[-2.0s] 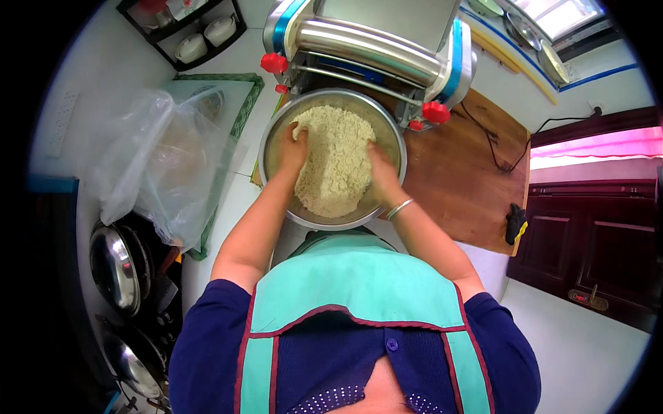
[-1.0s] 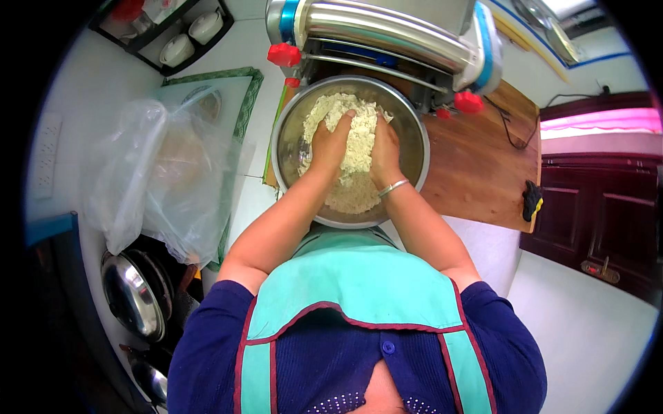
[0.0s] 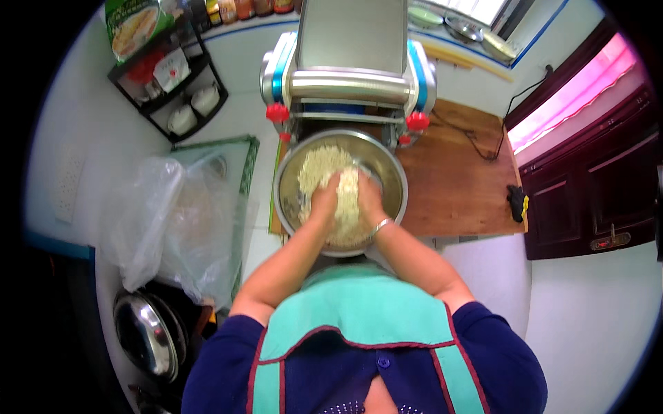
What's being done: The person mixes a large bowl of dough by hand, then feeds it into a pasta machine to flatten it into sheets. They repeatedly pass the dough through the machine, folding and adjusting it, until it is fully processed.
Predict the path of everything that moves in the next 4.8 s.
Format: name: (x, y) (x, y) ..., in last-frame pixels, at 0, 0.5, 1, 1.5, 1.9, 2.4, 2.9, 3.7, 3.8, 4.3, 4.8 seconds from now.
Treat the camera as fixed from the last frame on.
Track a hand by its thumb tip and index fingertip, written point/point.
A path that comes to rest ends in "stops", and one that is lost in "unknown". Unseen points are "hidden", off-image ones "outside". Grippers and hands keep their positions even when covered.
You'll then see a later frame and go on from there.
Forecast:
crumbly pale dough: (346, 194) (354, 112) (354, 16) (355, 36) (356, 33) (340, 197) (337, 196) stops
left hand: (339, 173)/(341, 174) (341, 82)/(357, 88) (345, 2)/outside (337, 41)/(330, 21) (342, 53)/(342, 32) (321, 200)/(313, 202) (325, 192)/(311, 191) (334, 190)/(335, 184) (333, 190)/(334, 183) (330, 203)/(329, 200) (326, 196)/(324, 187)
right hand: (361, 172)/(350, 174) (374, 83)/(354, 90) outside (375, 46)/(365, 32) (381, 49)/(366, 35) (367, 197)/(373, 195) (356, 179)/(356, 178) (347, 185)/(344, 180) (347, 184)/(344, 179) (353, 191)/(349, 189) (332, 188)/(331, 186)

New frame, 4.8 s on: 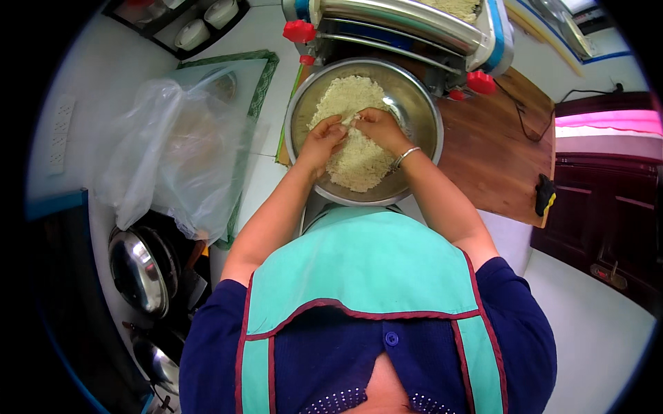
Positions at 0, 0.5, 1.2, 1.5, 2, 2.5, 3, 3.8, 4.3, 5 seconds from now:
left hand: (344, 134)/(344, 122) (349, 129)/(349, 124) (353, 134)/(350, 135) (354, 135)/(355, 127) (361, 129)/(364, 124) (352, 143)/(353, 133) (354, 139)/(352, 134) (358, 137)/(361, 135) (351, 141)/(352, 139) (347, 138)/(347, 136)
right hand: (354, 125)/(353, 121) (374, 121)/(369, 119) (368, 132)/(367, 131) (375, 128)/(370, 128) (367, 129)/(361, 130) (369, 128)/(367, 128) (353, 141)/(353, 138) (362, 129)/(356, 126) (374, 130)/(372, 123) (371, 129)/(369, 124)

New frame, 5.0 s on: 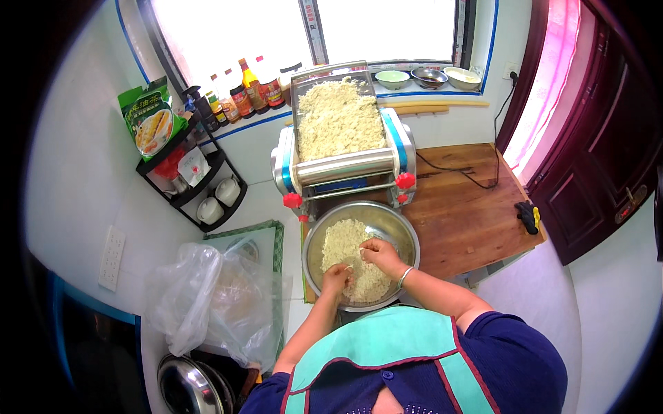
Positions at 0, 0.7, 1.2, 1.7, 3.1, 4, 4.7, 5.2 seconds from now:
crumbly pale dough: (353, 260) (354, 259) (355, 259) (353, 259) (353, 247) (333, 92) (335, 116) (357, 260)
left hand: (350, 267)/(350, 266) (359, 265)/(356, 263) (354, 265)/(354, 262) (350, 268)/(350, 265) (350, 243)/(346, 244) (326, 86)/(314, 83) (332, 121)/(330, 112) (336, 267)/(331, 253)
right hand: (362, 251)/(360, 249) (358, 267)/(355, 262) (368, 253)/(364, 248) (363, 255)/(359, 250) (362, 240)/(357, 243) (335, 79)/(340, 74) (342, 117)/(336, 108) (377, 238)/(377, 232)

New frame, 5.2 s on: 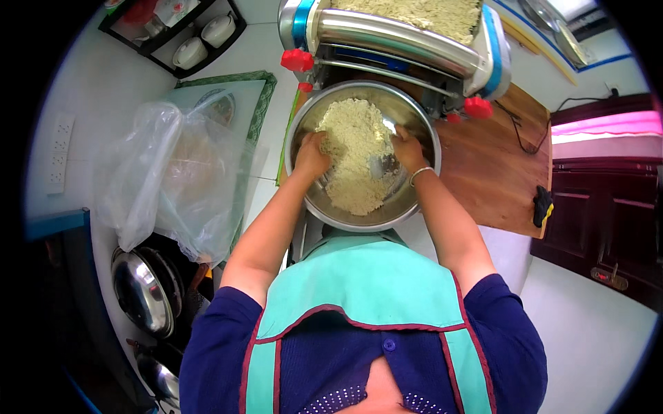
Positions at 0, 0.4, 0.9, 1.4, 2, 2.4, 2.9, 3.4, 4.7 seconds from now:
crumbly pale dough: (355, 155) (353, 171) (356, 179) (358, 163) (401, 85) outside outside outside outside
left hand: (325, 153)/(325, 133) (331, 151)/(327, 146) (344, 166)/(332, 160) (355, 145)/(351, 142) (390, 80)/(384, 65) outside outside (409, 10)/(413, 5) (311, 152)/(299, 134)
right hand: (388, 135)/(390, 127) (349, 149)/(352, 150) (377, 178)/(383, 171) (374, 148)/(363, 146) (425, 86)/(404, 78) outside outside (426, 8)/outside (418, 159)/(428, 143)

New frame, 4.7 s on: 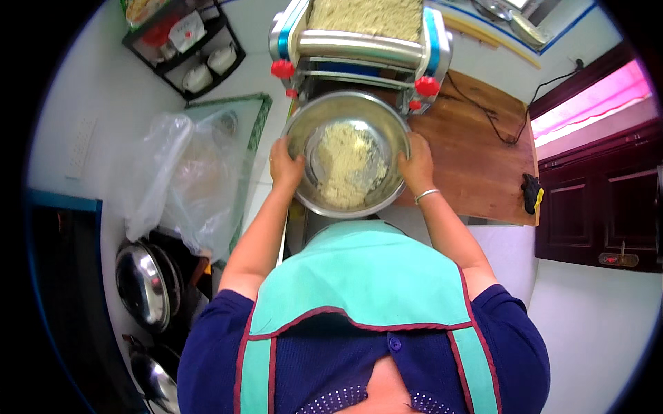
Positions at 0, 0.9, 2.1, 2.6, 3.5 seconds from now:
large steel mixing bowl: (347, 154) (310, 38) outside outside outside
crumbly pale dough: (347, 164) (347, 164) outside outside outside
left hand: (302, 158)/(291, 142) (207, 93)/(201, 71) outside outside outside
right hand: (396, 154)/(403, 139) (414, 59)/(416, 44) outside outside outside

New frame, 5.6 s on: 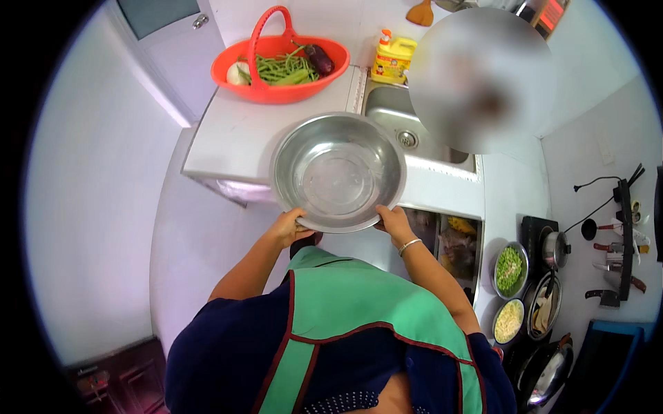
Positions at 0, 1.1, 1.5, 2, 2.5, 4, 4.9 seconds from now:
left hand: (306, 210)/(312, 211) (362, 412)/(362, 409) outside outside outside outside outside
right hand: (379, 205)/(377, 210) outside outside outside outside outside outside

